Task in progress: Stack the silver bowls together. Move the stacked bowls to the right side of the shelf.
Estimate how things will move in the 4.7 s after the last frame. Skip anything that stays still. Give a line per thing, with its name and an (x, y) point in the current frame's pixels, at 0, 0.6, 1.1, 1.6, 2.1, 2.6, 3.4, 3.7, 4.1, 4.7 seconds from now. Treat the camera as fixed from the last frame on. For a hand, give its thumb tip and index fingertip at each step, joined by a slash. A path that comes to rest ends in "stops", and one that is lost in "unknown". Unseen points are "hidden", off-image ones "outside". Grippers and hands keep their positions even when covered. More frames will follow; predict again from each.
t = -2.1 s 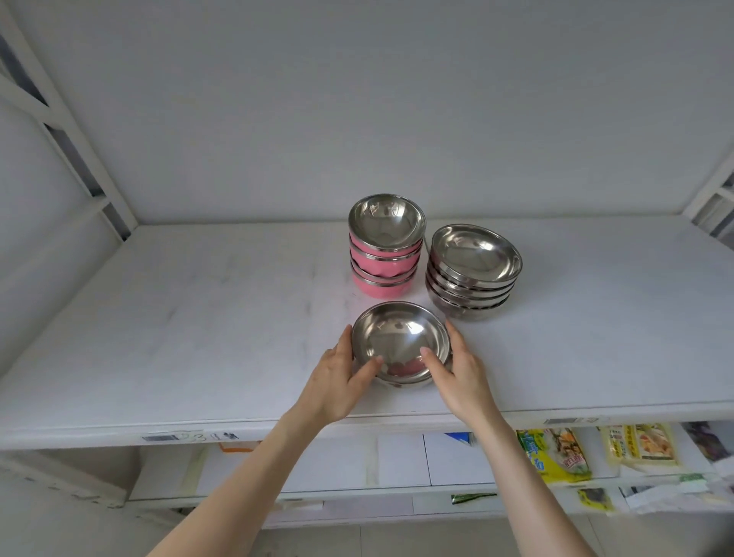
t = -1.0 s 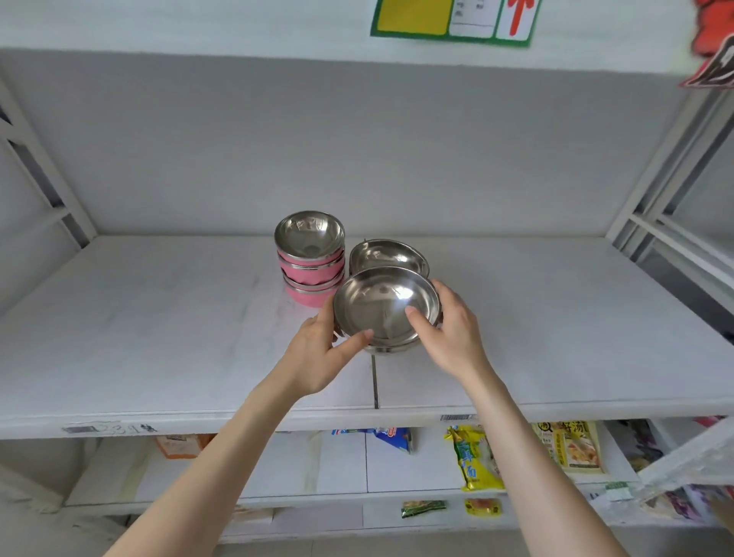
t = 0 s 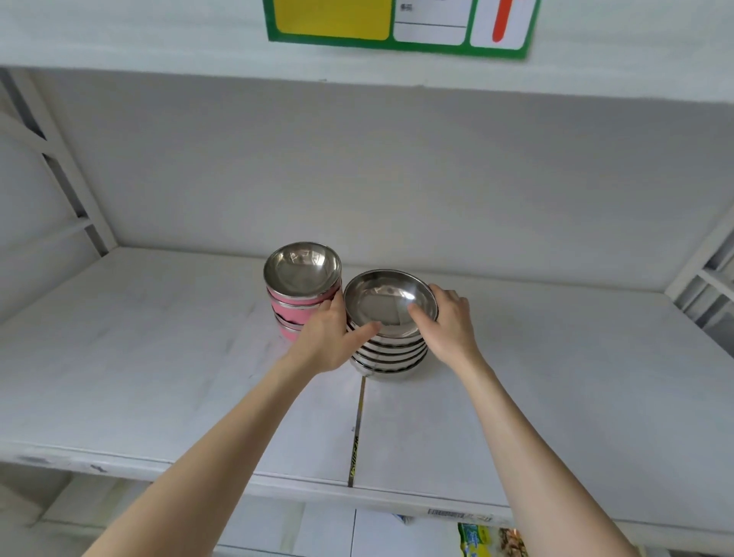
silver steel bowl: (390, 302) (390, 304) (390, 304) (391, 302) (410, 313) (517, 338) outside outside outside outside
stack of silver bowls: (389, 348) (389, 348) (389, 348) (389, 348) (408, 364) (510, 400) outside outside outside outside
left hand: (378, 319)/(353, 288) (372, 331)/(339, 285) (366, 371)/(333, 327) (373, 314)/(351, 294) (394, 330)/(365, 304) (510, 362)/(475, 326) outside/(722, 364) outside outside outside
right hand: (411, 303)/(415, 296) (418, 317)/(443, 286) (418, 360)/(450, 327) (411, 314)/(413, 314) (434, 328)/(430, 324) (563, 362)/(534, 348) outside outside outside outside

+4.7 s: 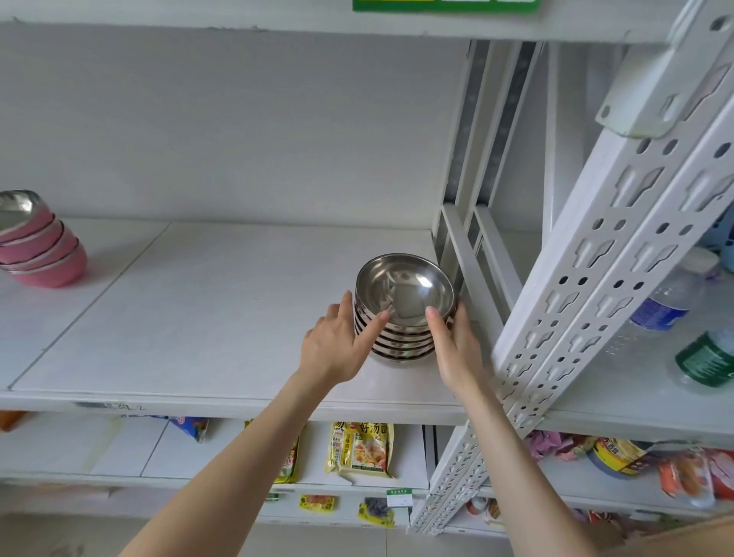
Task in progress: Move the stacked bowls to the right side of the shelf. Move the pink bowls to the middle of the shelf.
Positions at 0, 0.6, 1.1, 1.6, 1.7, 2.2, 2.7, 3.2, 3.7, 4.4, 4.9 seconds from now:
silver steel bowl: (405, 291) (421, 285) stops
stack of silver bowls: (401, 338) (394, 324) stops
stack of pink bowls: (34, 240) (34, 240) (34, 240) (34, 240) (34, 240) (34, 240) (34, 240) (26, 240) outside (46, 269) (135, 286)
left hand: (387, 311)/(350, 290) (239, 350)/(229, 296) (93, 330)/(89, 279) outside outside outside outside outside/(11, 224) outside outside/(27, 245) (50, 268)/(109, 260)
right hand: (426, 307)/(447, 292) (309, 349)/(362, 295) (145, 329)/(200, 282) (15, 317)/(80, 275) (4, 312)/(68, 273) outside/(0, 211) (13, 225)/(74, 220) (0, 223)/(39, 232) outside/(13, 236) (18, 251)/(65, 253) (122, 266)/(143, 266)

